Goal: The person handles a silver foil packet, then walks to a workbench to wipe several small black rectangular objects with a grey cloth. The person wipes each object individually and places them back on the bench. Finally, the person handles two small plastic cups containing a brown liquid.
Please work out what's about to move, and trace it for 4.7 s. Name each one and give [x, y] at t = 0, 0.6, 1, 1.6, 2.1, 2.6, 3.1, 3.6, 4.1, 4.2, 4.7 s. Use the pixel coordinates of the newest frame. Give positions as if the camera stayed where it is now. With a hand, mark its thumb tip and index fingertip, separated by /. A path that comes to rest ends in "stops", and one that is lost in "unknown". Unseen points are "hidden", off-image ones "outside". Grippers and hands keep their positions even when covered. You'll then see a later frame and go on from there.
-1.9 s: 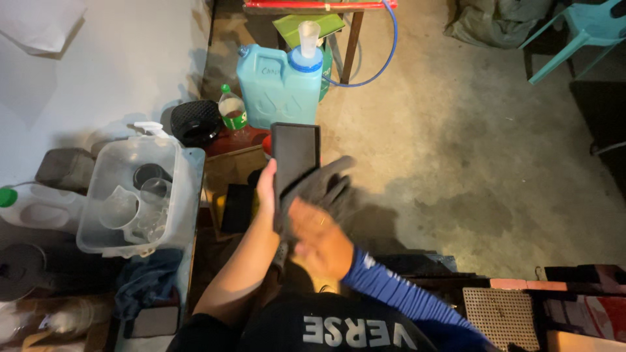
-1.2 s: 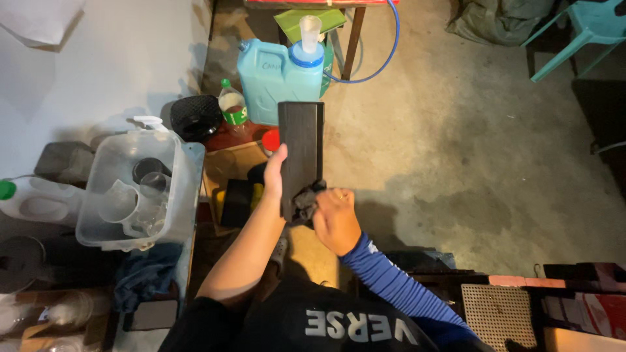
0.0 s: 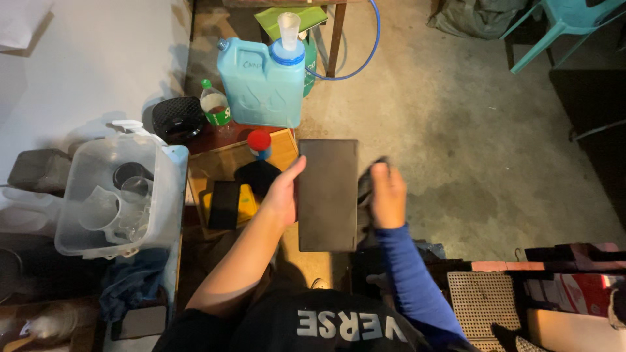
grey cloth: [367, 200] [328, 170] [348, 164] [289, 216] [311, 238] [257, 223] [310, 228] [296, 234] [305, 223] [303, 226] [312, 232]
black rectangular tray: [328, 195] [318, 222] [340, 192] [317, 197] [260, 225] [237, 205] [212, 190] [214, 188] stops
left hand: [300, 159]/[324, 161] [313, 201]/[339, 182] [351, 214]/[349, 185] [331, 231]/[335, 203] [286, 249]/[288, 230] [245, 201]/[234, 220] [237, 200]/[201, 190] [237, 197]/[199, 195] [237, 195]/[199, 189] [235, 193]/[198, 187] [270, 195]/[265, 198]
right hand: [380, 166]/[374, 176] [328, 177]/[328, 164] [361, 155]/[360, 152] [303, 212]/[295, 211] [300, 223]/[296, 227] [252, 234]/[257, 222] [307, 231]/[312, 226] [305, 231]/[307, 228] [306, 225]/[309, 222] [308, 227]/[311, 223] [314, 229]/[320, 227]

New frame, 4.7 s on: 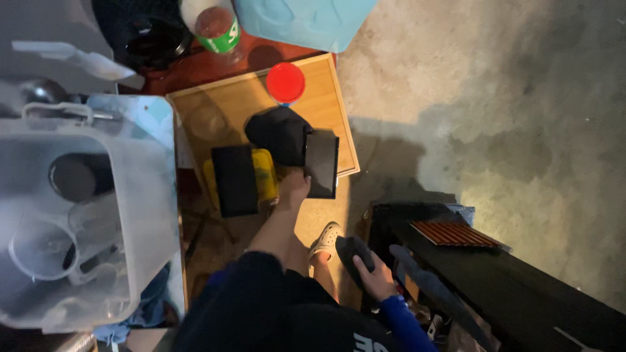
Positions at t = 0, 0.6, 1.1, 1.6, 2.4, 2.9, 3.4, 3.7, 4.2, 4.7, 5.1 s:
grey cloth: [353, 257] [387, 277] [442, 325] outside outside outside outside outside outside outside outside
black rectangular tray: [321, 165] [330, 164] [394, 264] [396, 297] outside [405, 342] outside [428, 341] [419, 297] [409, 304] [382, 275]
left hand: [309, 175]/[301, 174] [318, 176]/[310, 169] [361, 300]/[393, 274] [355, 327]/[434, 346] outside outside outside outside [373, 336]/[430, 333] outside/[398, 312] [360, 284]/[392, 282]
right hand: [356, 259]/[363, 249] [426, 254]/[399, 249] [436, 351]/[438, 316] outside outside outside/[479, 325] outside outside outside outside outside

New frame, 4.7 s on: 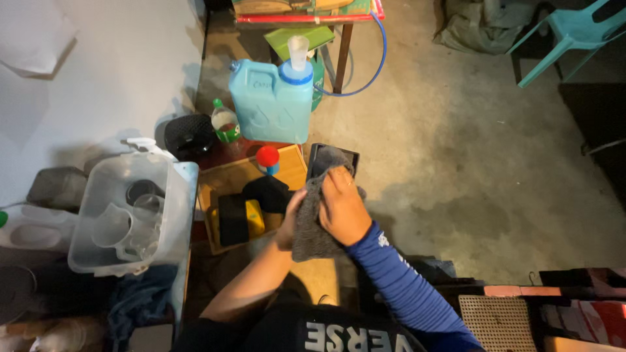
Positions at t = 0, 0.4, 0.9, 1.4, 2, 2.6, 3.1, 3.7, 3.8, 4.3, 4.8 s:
grey cloth: [315, 215] [317, 202] [294, 259] [346, 211] [364, 207] [331, 184] [307, 223] [370, 208] [365, 203] [342, 205] [290, 246]
black rectangular tray: [329, 191] [320, 202] [312, 189] [330, 186] [331, 214] [322, 209] [331, 181] [356, 234] [355, 234] [372, 242] [328, 236]
left hand: [308, 202]/[318, 185] [301, 190]/[319, 190] [292, 195]/[312, 200] [334, 214]/[321, 170] [317, 193]/[332, 179] [303, 224]/[342, 204] [333, 226]/[329, 165] [372, 259]/[375, 220] [372, 259]/[372, 218] [388, 292]/[387, 244] [352, 265]/[352, 238]
right hand: [325, 201]/[323, 176] [325, 192]/[322, 171] [308, 242]/[306, 241] [358, 191]/[360, 175] [384, 179]/[376, 184] [330, 178]/[335, 164] [323, 208]/[333, 179] [393, 175]/[381, 165] [387, 183]/[378, 173] [352, 226]/[341, 217] [330, 242]/[321, 242]

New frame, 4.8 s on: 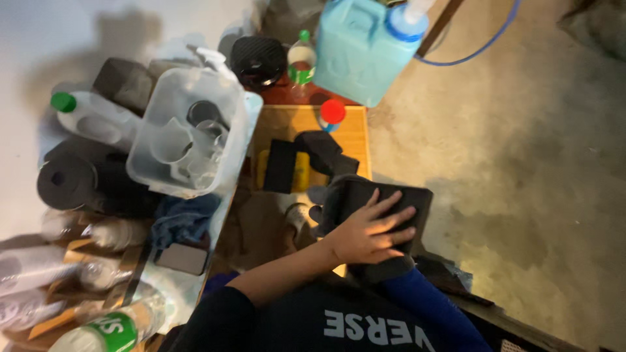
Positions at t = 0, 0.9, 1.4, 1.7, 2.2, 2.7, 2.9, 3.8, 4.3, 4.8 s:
grey cloth: [331, 205] [318, 218] [335, 205] [339, 202] [336, 206] [340, 205] [342, 211] [422, 191] [392, 241] [427, 199]
black rectangular tray: [384, 217] [308, 192] [264, 155] [260, 155] [258, 157] [257, 149] [260, 157] stops
black rectangular tray: [344, 168] [344, 168] [344, 168] [344, 168] [344, 168] [344, 168] [344, 168] [344, 128] [353, 139] [386, 170]
left hand: [399, 256]/[415, 231] [315, 182]/[292, 183] [282, 149]/[254, 138] [280, 144]/[253, 133] [279, 145]/[251, 133] [283, 141]/[264, 126] [313, 180]/[305, 182] [319, 135]/[317, 134] [302, 139]/[324, 130] [345, 190]/[360, 165]
right hand: [372, 218]/[361, 214] [327, 221]/[332, 210] [338, 203]/[345, 206] [342, 204]/[349, 206] [339, 207]/[345, 209] [345, 204]/[350, 204] [347, 214]/[349, 215] [485, 193]/[466, 180] [409, 217]/[401, 205] [378, 215]/[401, 187]

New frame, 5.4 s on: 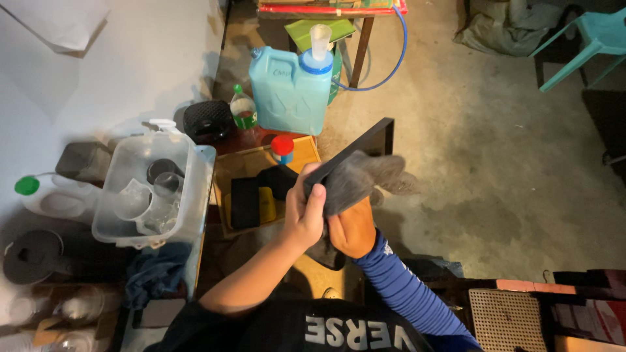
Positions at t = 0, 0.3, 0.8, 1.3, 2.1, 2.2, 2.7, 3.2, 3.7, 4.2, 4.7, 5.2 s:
grey cloth: [362, 181] [345, 201] [378, 191] [373, 170] [353, 186] [373, 177] [378, 152] [337, 192] [346, 251] [376, 262] [398, 253] [358, 186]
black rectangular tray: [347, 161] [350, 172] [350, 173] [330, 185] [323, 185] [326, 180] [325, 174] [328, 171] [353, 178] [349, 207] [319, 186] [347, 174]
left hand: [322, 187]/[330, 165] [309, 182]/[326, 171] [310, 183]/[326, 178] [299, 180]/[310, 178] [290, 183]/[303, 177] [289, 183]/[298, 173] [304, 184]/[304, 172] [311, 175]/[311, 170] [330, 198]/[337, 166] [304, 177]/[278, 148] [303, 189]/[302, 192] [358, 234]/[353, 218]
right hand: [329, 208]/[323, 191] [350, 207]/[336, 194] [320, 206]/[330, 203] [335, 182]/[342, 188] [340, 166]/[347, 156] [326, 170]/[335, 162] [359, 153]/[354, 136] [340, 205]/[336, 194] [347, 204]/[338, 197] [405, 219]/[392, 205] [418, 190]/[421, 195] [353, 227]/[354, 203]

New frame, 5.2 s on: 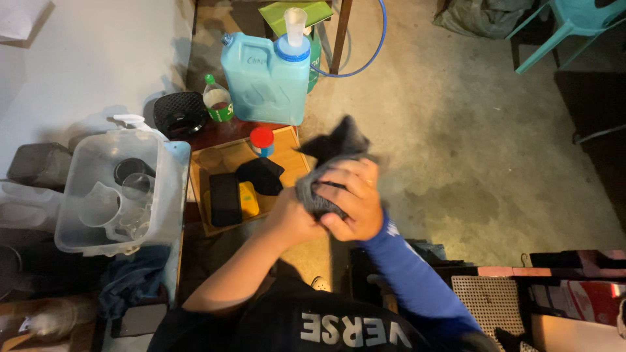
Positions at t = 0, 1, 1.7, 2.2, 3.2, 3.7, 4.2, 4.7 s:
grey cloth: [333, 171] [372, 169] [344, 257] [351, 251] [344, 205] [312, 218] [356, 190] [341, 208]
black rectangular tray: [323, 156] [360, 218] [363, 179] [349, 169] [318, 170] [319, 182] [308, 204] [301, 190]
left hand: [334, 219]/[328, 203] [359, 276]/[344, 273] [372, 244]/[345, 227] [362, 213]/[344, 207] [326, 164]/[307, 149] [319, 169]/[326, 161] [270, 190]/[324, 191] [281, 171]/[321, 171]
right hand: [327, 214]/[329, 189] [401, 151]/[379, 154] [371, 172]/[341, 175] [376, 186]/[345, 186] [336, 199]/[355, 200] [319, 219]/[315, 208] [384, 133]/[382, 124] [279, 238]/[282, 231]

